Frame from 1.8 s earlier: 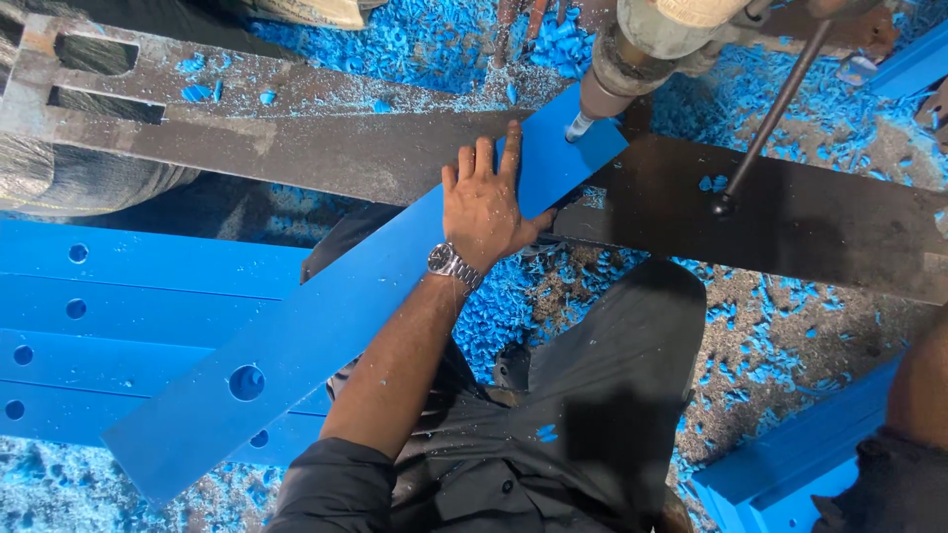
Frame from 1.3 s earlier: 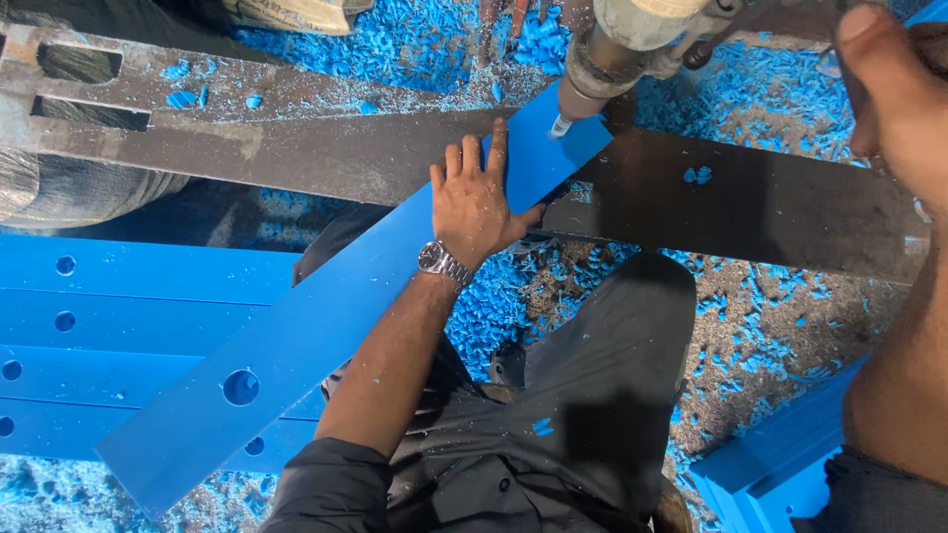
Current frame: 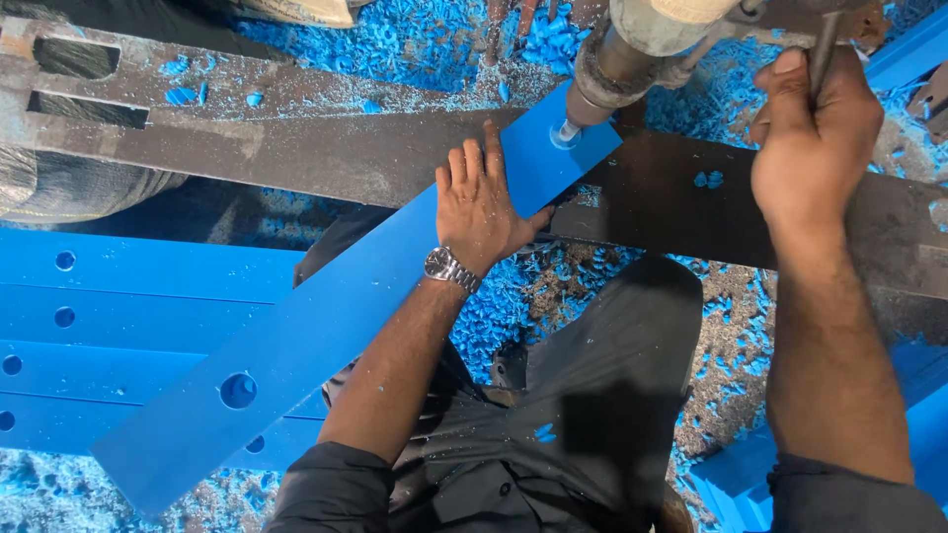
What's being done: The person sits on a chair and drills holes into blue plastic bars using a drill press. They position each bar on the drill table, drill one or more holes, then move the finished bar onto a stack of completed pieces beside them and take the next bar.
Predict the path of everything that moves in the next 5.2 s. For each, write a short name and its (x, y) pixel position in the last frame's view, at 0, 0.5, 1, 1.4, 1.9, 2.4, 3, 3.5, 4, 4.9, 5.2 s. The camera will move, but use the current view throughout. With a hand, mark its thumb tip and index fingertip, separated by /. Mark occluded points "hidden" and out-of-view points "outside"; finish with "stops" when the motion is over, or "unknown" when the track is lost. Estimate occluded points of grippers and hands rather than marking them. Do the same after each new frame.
blue plastic bar with large counterbored holes: (360, 293) (360, 299) (351, 288) (338, 266) (323, 254) (315, 231) (303, 220) (304, 215) (302, 208) (309, 199) (307, 198)
drill press feed lever with black knob: (819, 71) (819, 73) (815, 75) (810, 78) (804, 90) (801, 100) (780, 91) (785, 95) (786, 99) (773, 88) (771, 91)
left hand: (550, 216)/(482, 120) (549, 219)/(482, 127) (544, 219)/(481, 122) (538, 220)/(480, 127) (531, 226)/(480, 121) (487, 241)/(437, 140) (458, 234)/(404, 138) stops
right hand: (788, 53)/(776, 84) (789, 57)/(782, 88) (786, 67)/(777, 88) (784, 65)/(778, 80) (780, 85)/(772, 98) (781, 93)/(765, 105) (748, 78)/(727, 118) (758, 75)/(734, 118) (758, 85)/(732, 122) (755, 70)/(726, 104) (747, 70)/(722, 97)

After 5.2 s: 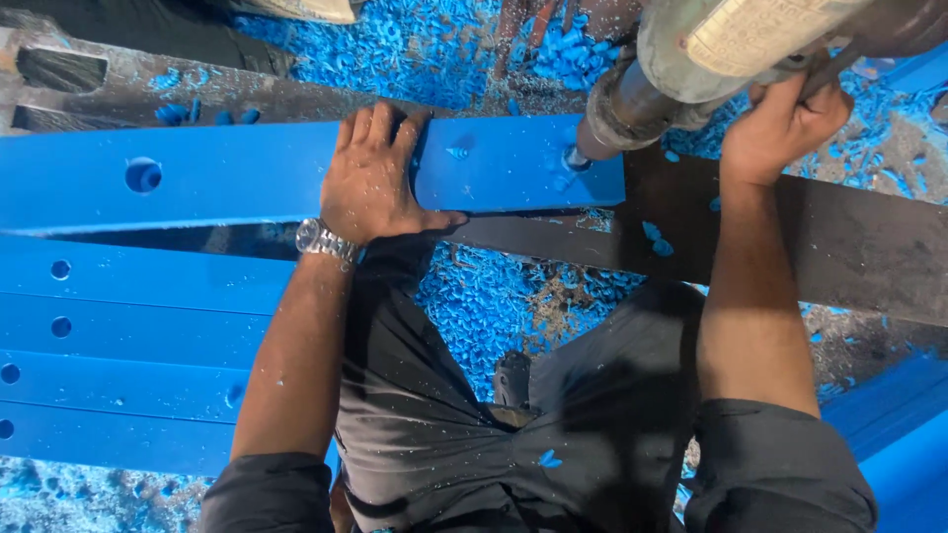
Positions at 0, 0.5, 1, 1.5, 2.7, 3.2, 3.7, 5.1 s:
blue plastic bar with large counterbored holes: (308, 173) (312, 175) (311, 177) (311, 183) (315, 194) (325, 219) (353, 314) (400, 351)
drill press feed lever with black knob: (824, 77) (828, 74) hidden hidden hidden hidden (803, 103) hidden
left hand: (461, 222)/(419, 111) (455, 228)/(419, 116) (456, 232)/(422, 120) (460, 234)/(423, 121) (459, 239)/(425, 127) (458, 275)/(438, 168) (479, 368)/(467, 265) (523, 297)/(506, 280)
right hand: (801, 52)/(767, 81) (801, 45)/(785, 55) (811, 70)/(838, 58) (778, 64)/(829, 55) unknown

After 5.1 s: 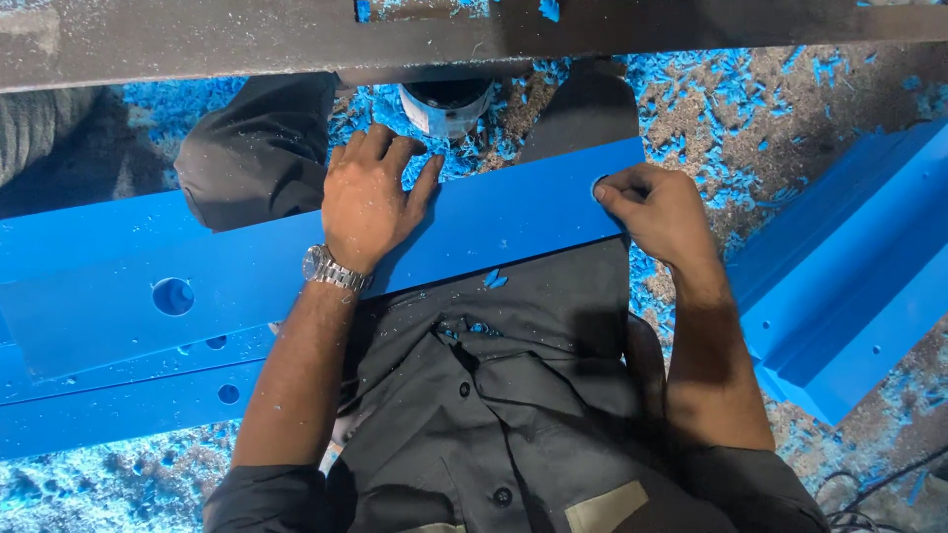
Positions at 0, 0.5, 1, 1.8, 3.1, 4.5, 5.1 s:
right hand: (599, 194)/(608, 186) (597, 196)/(604, 189) (601, 207)/(613, 198) (600, 192)/(608, 182) (597, 224)/(605, 206) (605, 203)/(606, 186) (618, 206)/(604, 187)

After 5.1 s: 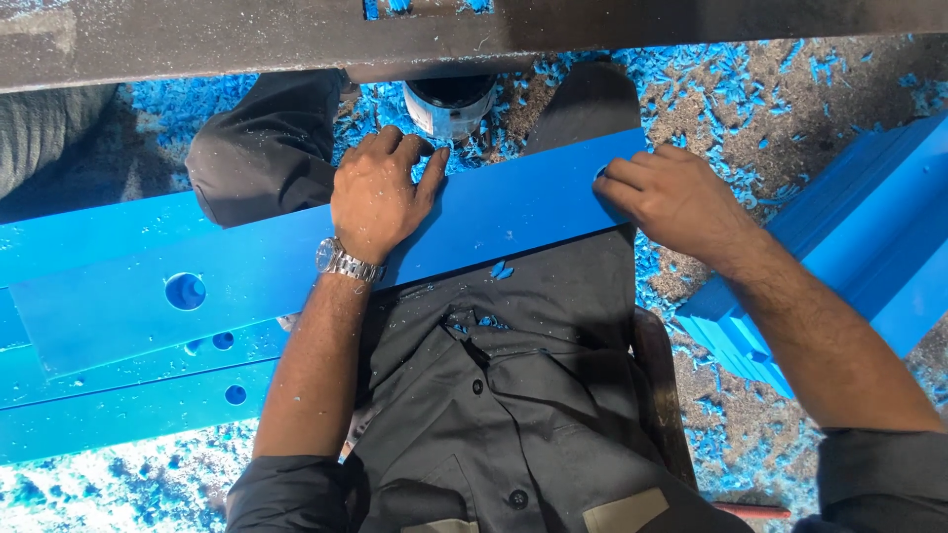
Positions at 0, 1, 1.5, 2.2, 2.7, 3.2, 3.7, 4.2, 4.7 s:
right hand: (618, 202)/(604, 183) (609, 203)/(601, 181) (607, 152)/(607, 136) (617, 194)/(607, 177) (596, 164)/(597, 144) (603, 198)/(611, 183) (593, 198)/(604, 190) (637, 207)/(644, 187) (651, 205)/(655, 193)

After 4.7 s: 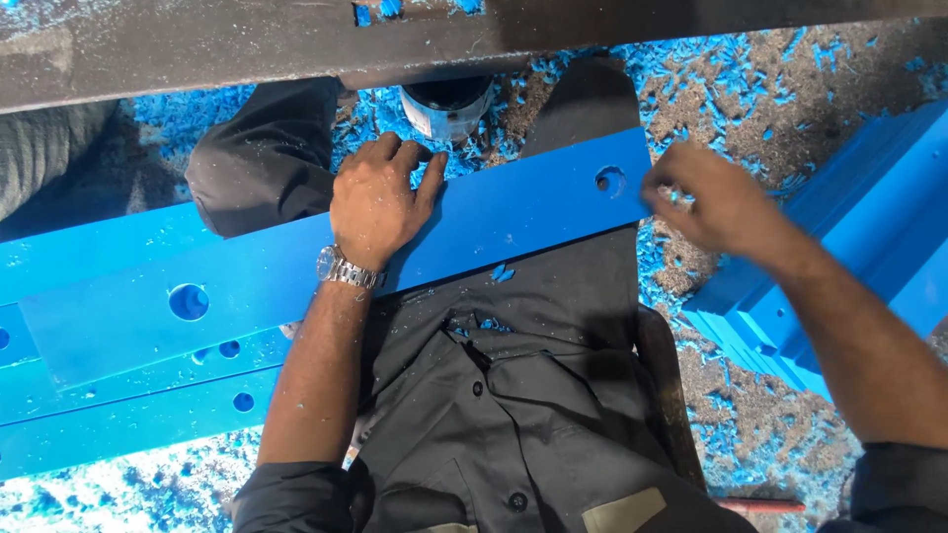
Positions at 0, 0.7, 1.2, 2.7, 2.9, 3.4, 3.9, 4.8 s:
blue plastic bar with large counterbored holes: (341, 258) (333, 257) (389, 259) (319, 307) (214, 376) (115, 448) (159, 410) (136, 484)
left hand: (443, 162)/(417, 164) (448, 165)/(420, 161) (430, 299)/(407, 239) (216, 372)/(216, 383) (196, 372)/(204, 383) (223, 404)/(210, 427) (280, 365)/(251, 397) (530, 384)/(523, 343)
right hand: (646, 202)/(650, 190) (733, 162)/(755, 145) (662, 173)/(694, 154) (538, 142)/(526, 111) (410, 294)/(404, 254) (290, 433)/(285, 416) (300, 412)/(303, 398) (660, 295)/(664, 276)

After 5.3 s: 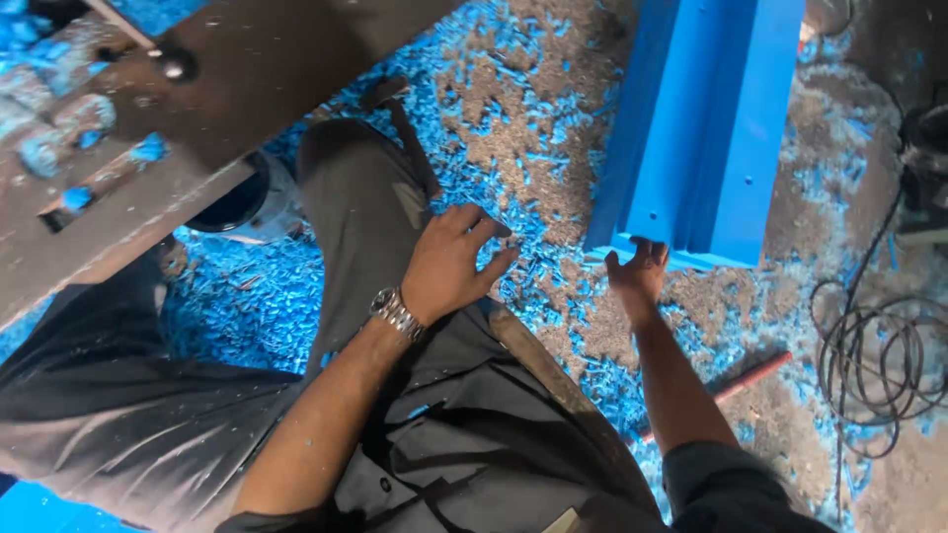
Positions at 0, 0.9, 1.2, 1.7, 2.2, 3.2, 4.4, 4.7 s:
blue plastic bar with small pilot holes: (670, 104) (676, 107) (670, 107) (638, 160) (436, 297) (149, 366) (177, 381) (177, 381)
left hand: (509, 258)/(499, 240) (508, 262)/(497, 245) (510, 265)/(497, 245) (569, 291)/(566, 226) (315, 394)/(287, 356) outside (62, 247)/(30, 246) (57, 245)/(26, 247)
right hand: (609, 252)/(633, 235) (577, 234)/(647, 221) (574, 238)/(644, 222) (623, 215)/(588, 207) (594, 210)/(573, 203) (361, 224)/(401, 237) (252, 123)/(248, 87) (249, 124)/(236, 44)

